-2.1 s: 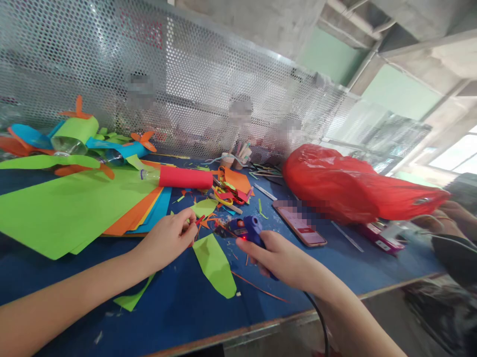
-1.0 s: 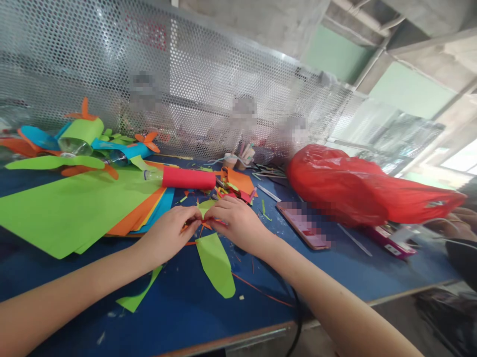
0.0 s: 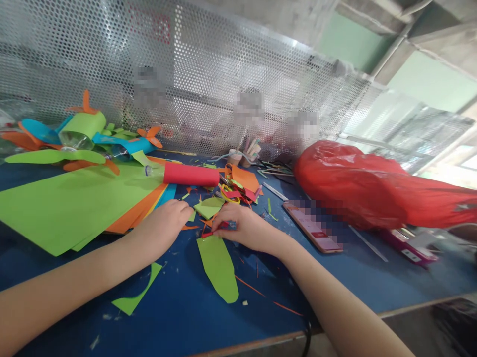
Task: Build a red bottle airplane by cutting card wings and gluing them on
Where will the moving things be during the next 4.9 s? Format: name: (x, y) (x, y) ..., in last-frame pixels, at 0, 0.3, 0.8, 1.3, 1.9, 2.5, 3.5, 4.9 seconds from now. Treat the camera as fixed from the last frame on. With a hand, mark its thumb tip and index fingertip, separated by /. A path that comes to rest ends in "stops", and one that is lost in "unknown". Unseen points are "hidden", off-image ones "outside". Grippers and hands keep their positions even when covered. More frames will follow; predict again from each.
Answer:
long green card wing: (218, 268) (218, 268) (218, 268) (218, 268) (218, 268) (218, 268) (221, 270) (214, 259)
left hand: (182, 216)/(189, 221) (192, 223)/(197, 229) (197, 231)/(200, 236) (202, 236)/(204, 240) (203, 238)/(205, 240) (202, 236)/(205, 242) (205, 249)/(202, 256) (202, 231)/(208, 233)
right hand: (215, 232)/(213, 233) (212, 236)/(210, 238) (214, 237)/(210, 240) (214, 235)/(209, 235) (215, 235)/(213, 236) (217, 236)/(214, 237) (222, 247)/(214, 248) (214, 235)/(212, 230)

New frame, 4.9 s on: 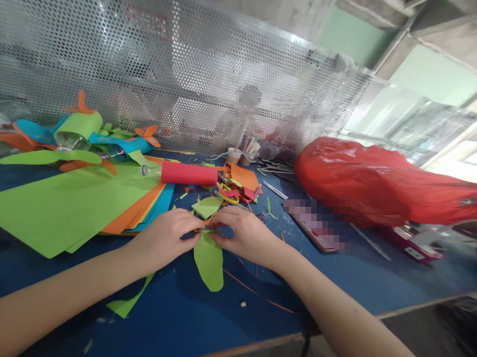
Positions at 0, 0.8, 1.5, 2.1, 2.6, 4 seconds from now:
long green card wing: (209, 260) (206, 244) (210, 252) (212, 250) (213, 246) (211, 242)
left hand: (199, 231)/(205, 233) (201, 220)/(204, 219) (205, 217)/(204, 217) (207, 225)/(205, 222) (205, 224)/(202, 222) (204, 216)/(205, 213)
right hand: (211, 235)/(209, 230) (215, 223)/(210, 219) (216, 220)/(209, 219) (214, 223)/(207, 221) (214, 222)/(208, 219) (216, 218)/(209, 215)

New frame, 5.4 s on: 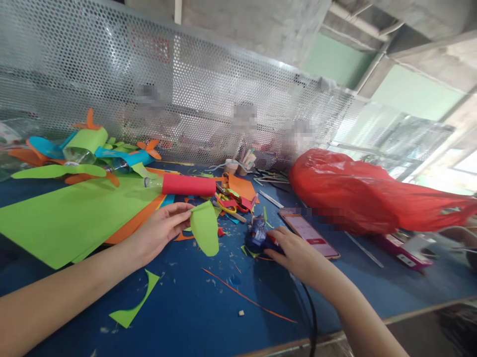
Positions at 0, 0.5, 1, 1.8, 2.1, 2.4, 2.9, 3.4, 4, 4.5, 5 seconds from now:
blue hot glue gun: (258, 238) hidden hidden (270, 239) stops
long green card wing: (205, 228) (203, 260) (194, 236) (228, 191) (229, 206) (229, 201) (225, 208) (221, 237) (229, 237) (230, 227) (226, 233)
folded green card wing: (210, 213) (210, 213) (210, 213) (210, 213) (212, 216) (210, 204) (201, 205) (197, 199) (187, 221) stops
bottle wrapped in red card: (183, 184) (183, 184) (183, 184) (183, 184) (183, 184) (183, 184) (183, 184) (183, 184) (183, 184) (188, 183) (204, 180)
left hand: (194, 214)/(193, 208) (206, 227)/(210, 223) unknown
right hand: (267, 249)/(264, 240) (218, 223)/(204, 211) (213, 224)/(210, 225) (241, 188)/(242, 190) (238, 193)/(240, 194) (239, 192)/(240, 193) (236, 194)/(236, 197) (223, 213)/(221, 213) (224, 212)/(223, 213) (229, 203)/(228, 204) (227, 208)/(226, 207)

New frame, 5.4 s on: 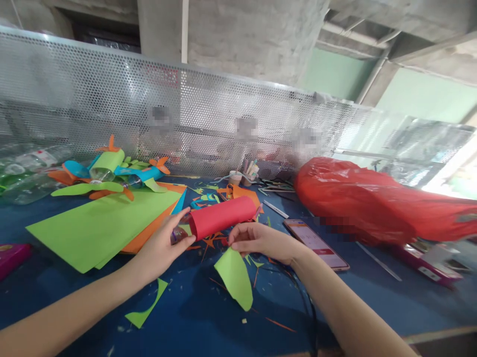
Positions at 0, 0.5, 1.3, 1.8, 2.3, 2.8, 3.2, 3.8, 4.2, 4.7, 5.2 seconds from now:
blue hot glue gun: (261, 243) (261, 243) (261, 243) (261, 243) (260, 247) (263, 244) (273, 264) (247, 300) (251, 297) (252, 292) (259, 267)
long green card wing: (235, 277) (229, 317) (218, 297) (218, 299) (236, 337) stops
bottle wrapped in red card: (218, 218) (215, 247) (213, 246) (216, 247) (215, 242) (211, 237) (209, 233) (213, 235) (212, 234) (213, 235) (213, 227)
left hand: (194, 232)/(190, 208) (193, 268)/(193, 241) (186, 270)/(201, 232) (190, 271)/(202, 233) (194, 264)/(198, 230) (194, 258)/(194, 227) (194, 254)/(191, 226) (199, 257)/(198, 233) (198, 258)/(198, 234) (198, 257)/(198, 234) (198, 246)/(199, 228)
right hand: (230, 247)/(231, 246) (229, 269)/(234, 269) (221, 257)/(237, 249) (221, 262)/(237, 254) (258, 260)/(259, 250) (271, 254)/(271, 244) (261, 272)/(262, 272) (233, 314)/(231, 313) (236, 312)/(235, 308) (239, 304)/(237, 302) (246, 278)/(239, 268)

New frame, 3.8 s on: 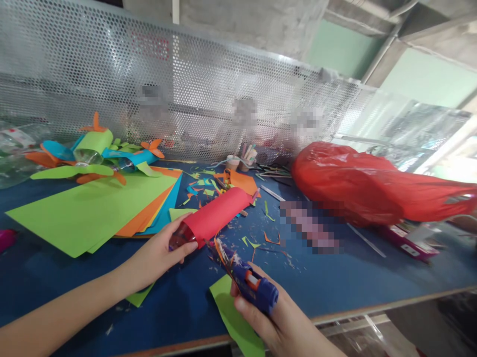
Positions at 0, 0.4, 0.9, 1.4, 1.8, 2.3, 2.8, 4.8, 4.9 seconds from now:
blue hot glue gun: (250, 282) (254, 278) (255, 274) (262, 249) (239, 208) (237, 195) (231, 203) (254, 235) (254, 235)
long green card wing: (234, 315) (234, 315) (234, 315) (234, 315) (234, 315) (234, 315) (234, 315) (231, 289) (231, 290)
bottle wrapped in red card: (213, 217) (213, 217) (213, 217) (212, 210) (204, 184) (203, 182) (201, 183) hidden (210, 196)
left hand: (198, 240)/(196, 217) (197, 241)/(196, 217) (196, 240)/(197, 217) (196, 229)/(197, 212) (191, 200)/(192, 200) (190, 198)/(192, 193) (191, 199)/(193, 194) unknown
right hand: (234, 293)/(231, 291) (237, 291)/(235, 287) (239, 284)/(237, 282) (246, 259)/(239, 249) (227, 218)/(223, 220) (227, 204)/(225, 213) (220, 213)/(214, 207) (225, 276)/(220, 278) (227, 280)/(221, 282)

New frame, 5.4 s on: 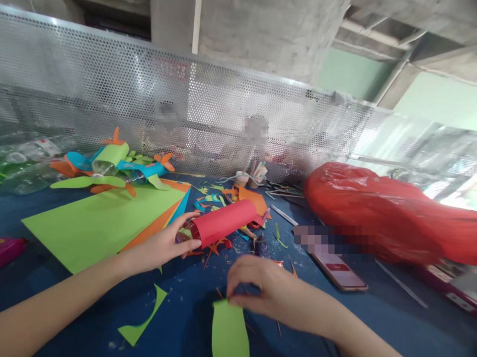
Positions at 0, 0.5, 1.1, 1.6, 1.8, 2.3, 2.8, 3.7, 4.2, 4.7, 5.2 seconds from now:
long green card wing: (230, 330) (219, 270) (219, 266) (217, 265) (217, 263) (217, 264) (214, 268) (165, 256) hidden hidden hidden
bottle wrapped in red card: (221, 223) (217, 226) (215, 228) (214, 228) (214, 227) (215, 227) (215, 228) (218, 258) (205, 244) (178, 237) (166, 220)
left hand: (199, 239)/(198, 215) (200, 243)/(199, 218) (200, 245)/(200, 218) (207, 243)/(203, 216) (205, 242)/(204, 218) (209, 243)/(202, 213) (207, 242)/(201, 209) (184, 201)/(194, 208) (167, 186)/(168, 199) (192, 223)/(193, 227) (181, 223)/(171, 199)
right hand: (231, 297)/(227, 298) (219, 243)/(222, 245) (218, 239)/(220, 240) (214, 242)/(218, 242) (213, 241)/(217, 239) (215, 242)/(211, 212) (217, 244)/(212, 214) unknown

